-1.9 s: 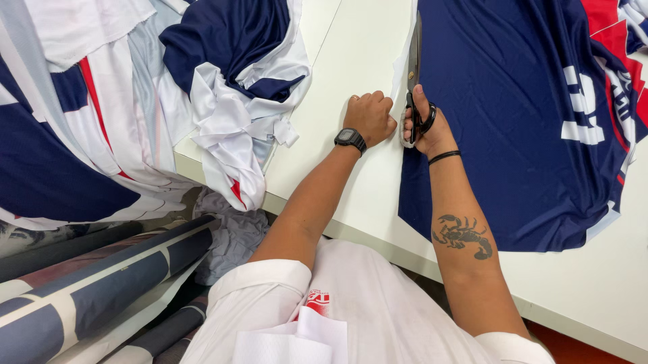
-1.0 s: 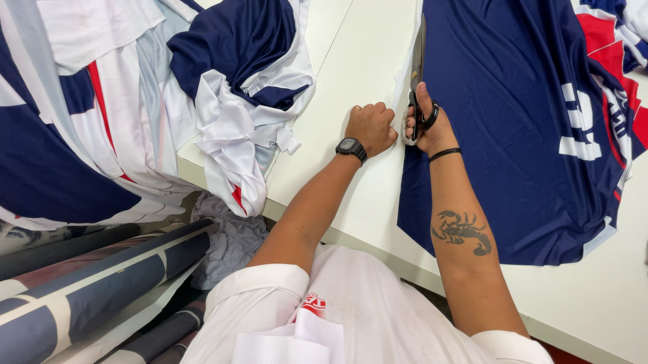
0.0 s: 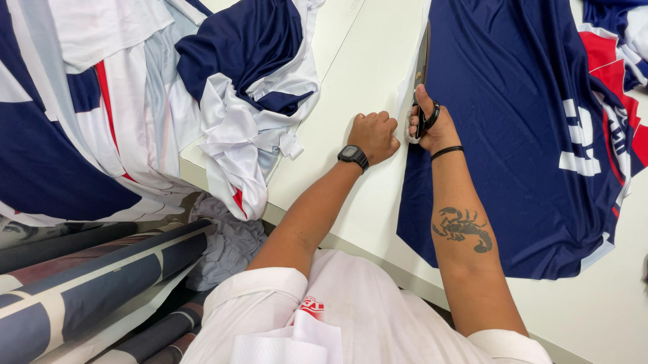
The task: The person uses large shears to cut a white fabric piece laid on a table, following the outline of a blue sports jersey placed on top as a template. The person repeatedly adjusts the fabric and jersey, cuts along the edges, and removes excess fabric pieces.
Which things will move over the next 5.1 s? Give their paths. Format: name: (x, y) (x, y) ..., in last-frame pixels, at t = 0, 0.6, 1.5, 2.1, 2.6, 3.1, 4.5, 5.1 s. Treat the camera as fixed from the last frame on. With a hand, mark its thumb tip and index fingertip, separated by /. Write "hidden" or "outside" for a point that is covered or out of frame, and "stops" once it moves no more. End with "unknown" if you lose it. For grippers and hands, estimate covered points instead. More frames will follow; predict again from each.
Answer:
large black-handled shears: (420, 84) (424, 74) (425, 65) (425, 60) (425, 56) (429, 48) (438, 34) (441, 189)
navy jersey panel with number 31: (512, 135) (512, 135) (512, 135) (512, 135) (512, 135) (512, 135) (512, 135) (530, 150)
white fabric piece with thin stripe: (406, 79) (410, 76) (411, 71) (410, 71) (410, 71) (409, 71) outside outside
right hand: (420, 82)/(414, 106) (430, 71)/(421, 96) (436, 61)/(421, 87) (435, 53)/(422, 78) (433, 49)/(422, 74) (437, 41)/(426, 68) (445, 26)/(433, 52) (427, 222)/(454, 214)

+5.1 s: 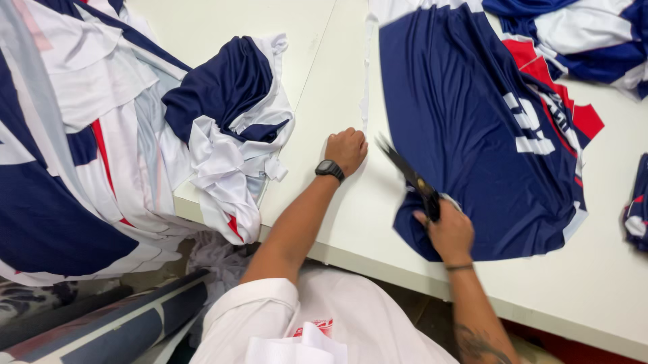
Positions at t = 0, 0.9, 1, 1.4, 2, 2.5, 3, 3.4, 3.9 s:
large black-handled shears: (419, 183) (545, 290) (556, 294) (489, 337) (444, 323) (439, 317) (436, 314) (434, 310) (434, 295)
navy jersey panel with number 31: (481, 131) (525, 214) (531, 216) (527, 260) stops
white fabric piece with thin stripe: (400, 8) (392, 121) (382, 139) (397, 187) (394, 195) stops
left hand: (366, 145)/(360, 146) (392, 179)/(399, 152) (376, 211)/(379, 180) (422, 263)/(430, 238) (415, 269)/(421, 248) (412, 269)/(419, 249) stops
right hand: (414, 215)/(437, 203) (525, 317)/(556, 326) (534, 318)/(564, 327) outside (449, 360)/(436, 361) (441, 350)/(432, 358) (437, 343)/(429, 356) (431, 339)/(426, 355) (433, 321)/(426, 338)

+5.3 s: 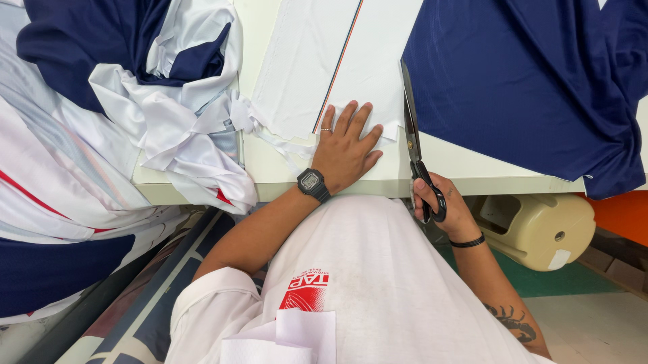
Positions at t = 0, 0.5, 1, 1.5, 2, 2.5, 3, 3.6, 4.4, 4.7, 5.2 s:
large black-handled shears: (415, 150) (409, 150) (479, 171) (530, 136) (563, 105) (563, 106) outside (443, 130) (403, 239) (397, 230) (379, 207)
navy jersey panel with number 31: (521, 73) (521, 73) (521, 73) (494, 53) (479, 49) (471, 33) outside (360, 162) stops
white fabric piece with thin stripe: (334, 66) (334, 66) (339, 7) (287, 29) (283, 47) (265, 34) (255, 17) (281, 70) (283, 99) (286, 126) (286, 126)
left hand: (378, 154)/(379, 128) (375, 151)/(375, 127) (310, 17)/outside (297, 139)/(280, 99) (279, 73)/(271, 70) outside (299, 102)/(264, 51) (321, 172)/(294, 137) (241, 59)/(201, 24) (270, 100)/(231, 67) (340, 180)/(322, 148)
right hand: (417, 176)/(418, 197) (412, 175)/(411, 195) (460, 212)/(475, 205) (506, 171)/(542, 167) (538, 151)/(575, 146) (532, 143)/(568, 142) (524, 87)/(568, 68) (431, 181)/(461, 160) (399, 282)/(403, 267) (404, 278)/(403, 267) (386, 247)/(387, 246)

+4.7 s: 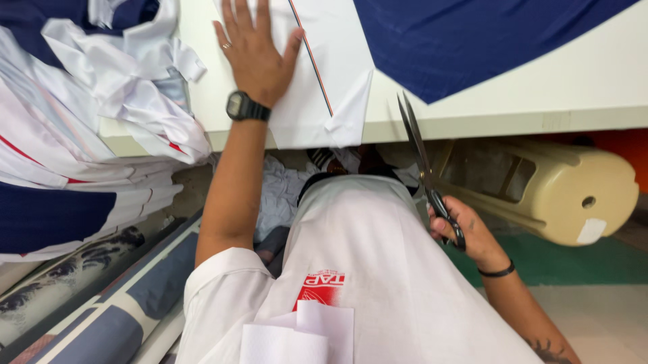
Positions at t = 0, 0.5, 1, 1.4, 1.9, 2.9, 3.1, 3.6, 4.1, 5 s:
large black-handled shears: (426, 177) (409, 152) (397, 128) (393, 129) (391, 129) (382, 101) (382, 101) (375, 68) (369, 67) (349, 33)
left hand: (300, 29)/outside (369, 121)/(352, 86) (368, 122)/(353, 88) (366, 123)/(351, 91) (365, 123)/(351, 94) (359, 121)/(346, 93) (359, 121)/(346, 92) (357, 119)/(343, 90) (354, 116)/(340, 87) (328, 43)/(306, 10)
right hand: (435, 223)/(432, 217) (418, 190)/(416, 194) (402, 168)/(405, 180) (397, 165)/(402, 180) (394, 163)/(400, 180) (387, 129)/(393, 149) (388, 128)/(394, 149) (386, 90)/(387, 116) (373, 90)/(382, 113) (358, 51)/(366, 80)

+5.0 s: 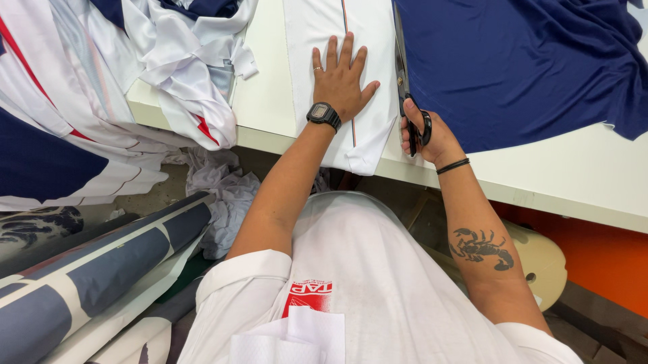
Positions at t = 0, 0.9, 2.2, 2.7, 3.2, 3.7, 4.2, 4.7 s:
large black-handled shears: (403, 81) (398, 71) (391, 21) (389, 16) (443, 52) (507, 124) (463, 172) (426, 167)
navy jersey panel with number 31: (516, 63) (516, 63) (516, 63) (516, 63) (513, 9) (548, 47) (523, 53) (523, 53)
white fabric piece with thin stripe: (344, 66) (344, 66) (344, 66) (344, 66) (344, 66) (352, 44) (337, 38) (323, 24)
left hand: (376, 82)/(362, 48) (374, 76)/(360, 40) (372, 74)/(355, 38) (371, 72)/(354, 35) (370, 72)/(354, 32) (383, 142)/(370, 101) (334, 76)/(302, 32) outside
right hand: (409, 98)/(405, 125) (400, 86)/(400, 114) (393, 30)/(395, 65) (386, 25)/(392, 58) (427, 102)/(454, 96) (487, 161)/(526, 149) (443, 217)/(460, 207) (420, 204)/(428, 196)

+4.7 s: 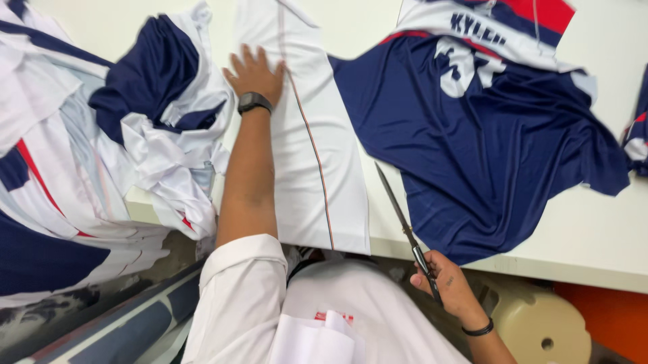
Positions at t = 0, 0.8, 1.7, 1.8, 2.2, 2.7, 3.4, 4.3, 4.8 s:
large black-handled shears: (412, 241) (396, 218) (369, 187) (369, 188) (368, 189) (365, 177) (355, 162) (342, 142) (338, 142)
white fabric piece with thin stripe: (309, 131) (306, 176) stops
left hand: (285, 64)/(263, 46) (331, 171)/(300, 139) (328, 168)/(299, 139) (328, 168)/(300, 139) (328, 167)/(299, 139) (327, 164)/(298, 137) (325, 164)/(295, 137) stops
right hand: (411, 277)/(419, 268) (404, 247)/(411, 258) (378, 211)/(383, 226) (378, 210)/(384, 226) (373, 211)/(383, 226) (375, 196)/(381, 214) (361, 179)/(373, 194) (348, 153)/(360, 172) (343, 150)/(356, 169)

